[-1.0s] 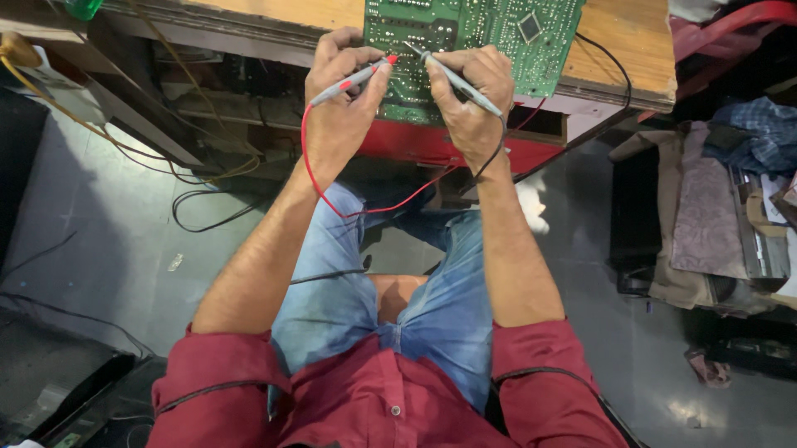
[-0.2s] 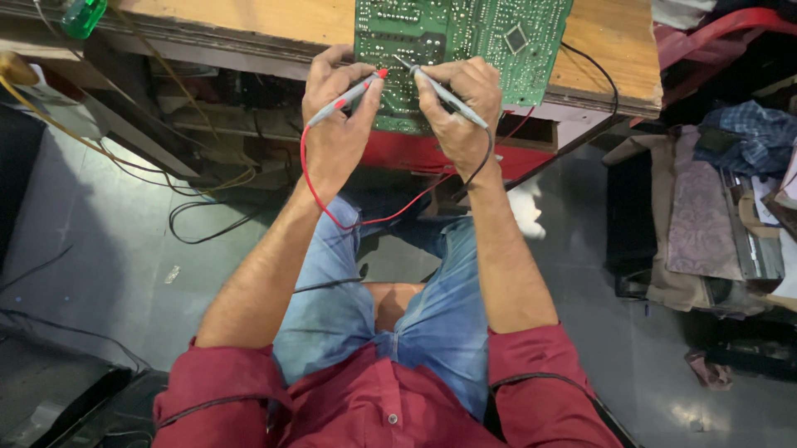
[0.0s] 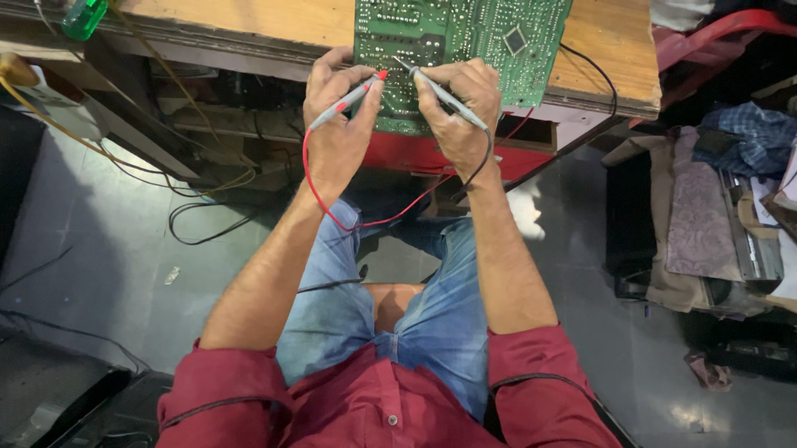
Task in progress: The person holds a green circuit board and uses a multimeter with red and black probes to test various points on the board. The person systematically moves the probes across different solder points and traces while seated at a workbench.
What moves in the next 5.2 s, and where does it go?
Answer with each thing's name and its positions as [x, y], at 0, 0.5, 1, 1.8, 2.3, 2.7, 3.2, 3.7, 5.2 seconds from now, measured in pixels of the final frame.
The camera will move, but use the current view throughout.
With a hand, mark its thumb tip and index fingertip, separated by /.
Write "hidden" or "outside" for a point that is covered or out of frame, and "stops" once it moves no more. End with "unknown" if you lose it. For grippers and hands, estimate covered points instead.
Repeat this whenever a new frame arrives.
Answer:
red-tipped multimeter probe: [346, 100] [348, 102] [352, 105] [359, 107] [360, 107] [360, 107] [360, 107] [360, 107] [328, 167]
black-lead multimeter probe: [448, 98] [448, 97] [458, 98] [458, 101] [457, 100] [456, 100] [456, 101] [458, 100] [427, 152]
left hand: [378, 86]/[370, 72] [379, 88]/[370, 73] [382, 91]/[375, 75] [388, 94]/[380, 76] [390, 94]/[382, 75] [388, 96]/[382, 75] [389, 96]/[381, 74] [388, 93]/[380, 74] [348, 148]/[346, 130]
right hand: [418, 81]/[422, 77] [418, 80]/[423, 75] [428, 78]/[432, 80] [432, 79]/[436, 78] [430, 79]/[435, 79] [430, 79]/[434, 80] [429, 79]/[435, 80] [431, 80]/[435, 80] [411, 129]/[417, 116]

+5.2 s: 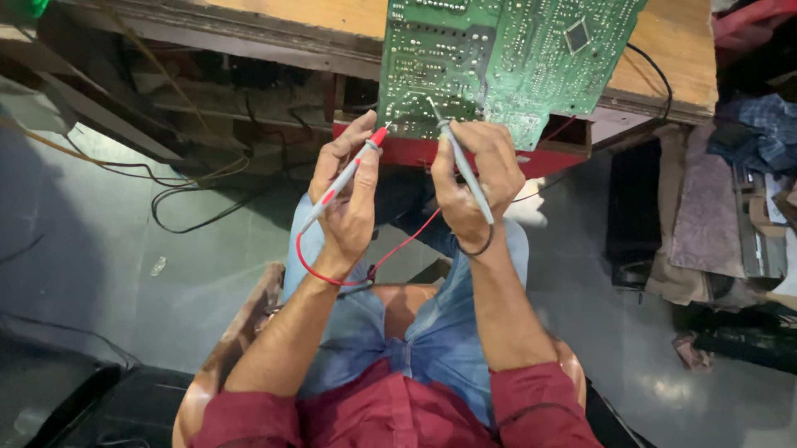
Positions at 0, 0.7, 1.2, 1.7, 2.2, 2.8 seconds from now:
black-lead multimeter probe: [463, 165] [488, 159] [467, 152] [476, 148] [584, 59] [564, 51]
left hand: [369, 156]/[367, 134] [375, 163]/[373, 139] [377, 164]/[373, 137] [378, 163]/[376, 139] [377, 163]/[376, 141] [376, 166]/[376, 147]
right hand: [445, 136]/[455, 124] [474, 131]/[486, 117] [458, 132]/[466, 107] [467, 128]/[477, 101] [573, 43]/[566, 54] [571, 32]/[563, 50]

